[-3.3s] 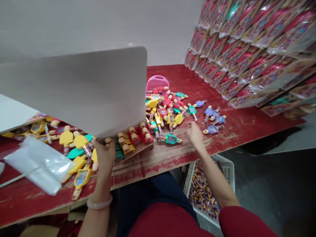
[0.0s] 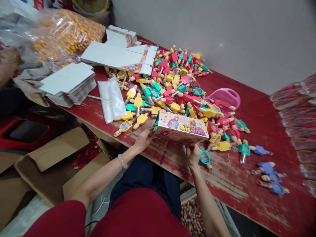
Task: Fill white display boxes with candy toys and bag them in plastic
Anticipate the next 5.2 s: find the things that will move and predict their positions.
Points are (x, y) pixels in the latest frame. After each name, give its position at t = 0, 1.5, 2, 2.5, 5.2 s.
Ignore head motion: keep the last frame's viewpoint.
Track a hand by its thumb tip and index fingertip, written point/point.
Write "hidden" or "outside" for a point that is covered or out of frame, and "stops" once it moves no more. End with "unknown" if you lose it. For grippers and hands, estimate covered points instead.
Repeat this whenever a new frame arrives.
printed display box with lid: (181, 128) (172, 157) (181, 150) (190, 144) (194, 149)
clear plastic bag: (112, 99) (112, 99) (108, 100) hidden (177, 183)
left hand: (154, 136)/(153, 136) (167, 188)/(170, 167) (125, 111)/(125, 107) unknown
right hand: (188, 144)/(189, 147) (158, 135)/(155, 129) unknown

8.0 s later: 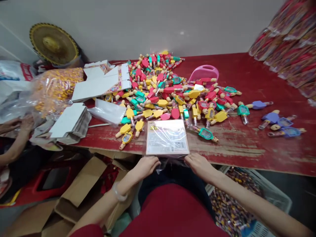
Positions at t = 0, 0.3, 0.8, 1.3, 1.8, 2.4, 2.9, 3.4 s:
printed display box with lid: (167, 137) (167, 137) (167, 137) (167, 137) (167, 137) (167, 137) (170, 146) (170, 147)
clear plastic bag: (167, 144) (170, 149) (172, 152) (171, 152) (171, 149) stops
left hand: (159, 166)/(158, 169) (140, 171)/(140, 177) (149, 186)/(147, 187) (141, 180)/(141, 195) (148, 182)/(144, 191) (142, 178)/(153, 179) (138, 166)/(141, 168) (147, 154)/(144, 155)
right hand: (190, 164)/(188, 167) (184, 183)/(184, 185) (152, 187)/(152, 185) (144, 189)/(145, 187) (184, 191)/(185, 194) (229, 176)/(220, 169) (201, 161)/(197, 162) (191, 156)/(194, 161)

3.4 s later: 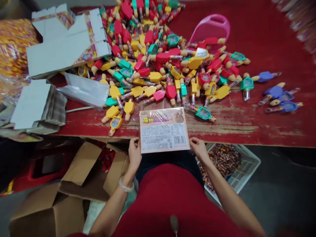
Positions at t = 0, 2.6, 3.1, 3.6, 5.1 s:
printed display box with lid: (69, 47) (69, 47) (53, 44) hidden (176, 85)
left hand: (139, 139)/(137, 140) (105, 68)/(100, 66) (102, 52)/(85, 46) (169, 6)/(169, 8) unknown

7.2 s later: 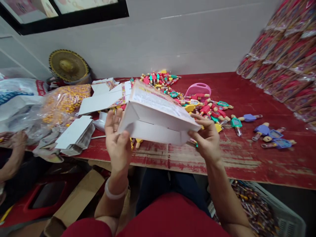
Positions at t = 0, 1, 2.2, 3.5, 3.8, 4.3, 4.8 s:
printed display box with lid: (158, 115) (167, 107) (166, 112) (158, 105) stops
pink and white cardboard insert: (74, 132) (74, 132) (61, 132) (167, 164) (165, 159) (163, 140) (162, 141)
left hand: (137, 130)/(123, 112) (114, 135)/(116, 131) (61, 135)/(61, 134) (160, 161)/(155, 158) (151, 152)/(148, 150) (147, 141)/(147, 140) (146, 136)/(140, 134)
right hand: (183, 132)/(187, 124) (177, 155)/(173, 146) (176, 155)/(173, 147) (176, 146)/(181, 137) (180, 142)/(181, 145) (179, 136)/(179, 139) (174, 132)/(177, 131)

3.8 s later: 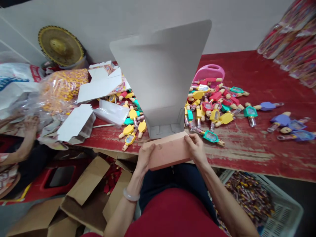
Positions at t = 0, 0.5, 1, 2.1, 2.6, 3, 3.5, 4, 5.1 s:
printed display box with lid: (163, 89) (163, 89) (162, 91) hidden (171, 93) (173, 93) (167, 94) (169, 101) (184, 99)
pink and white cardboard insert: (169, 151) (167, 131) (165, 131) (157, 135) stops
green candy toy: (211, 137) (211, 137) (211, 137) (175, 132) (159, 127) (154, 126) (154, 124) (155, 122) (168, 130)
green candy toy: (190, 115) (190, 115) (190, 115) (190, 115) (190, 115) (190, 115) (190, 115) (190, 115) (177, 136)
left hand: (154, 143)/(151, 141) (150, 131)/(150, 129) (148, 126)/(142, 123) unknown
right hand: (187, 134)/(187, 136) (186, 126)/(185, 129) (179, 122)/(182, 121) (183, 137)/(180, 129) (163, 125)/(162, 126) (157, 126)/(157, 127) (157, 127)/(153, 125) (173, 116)/(169, 114) (172, 136)/(178, 134)

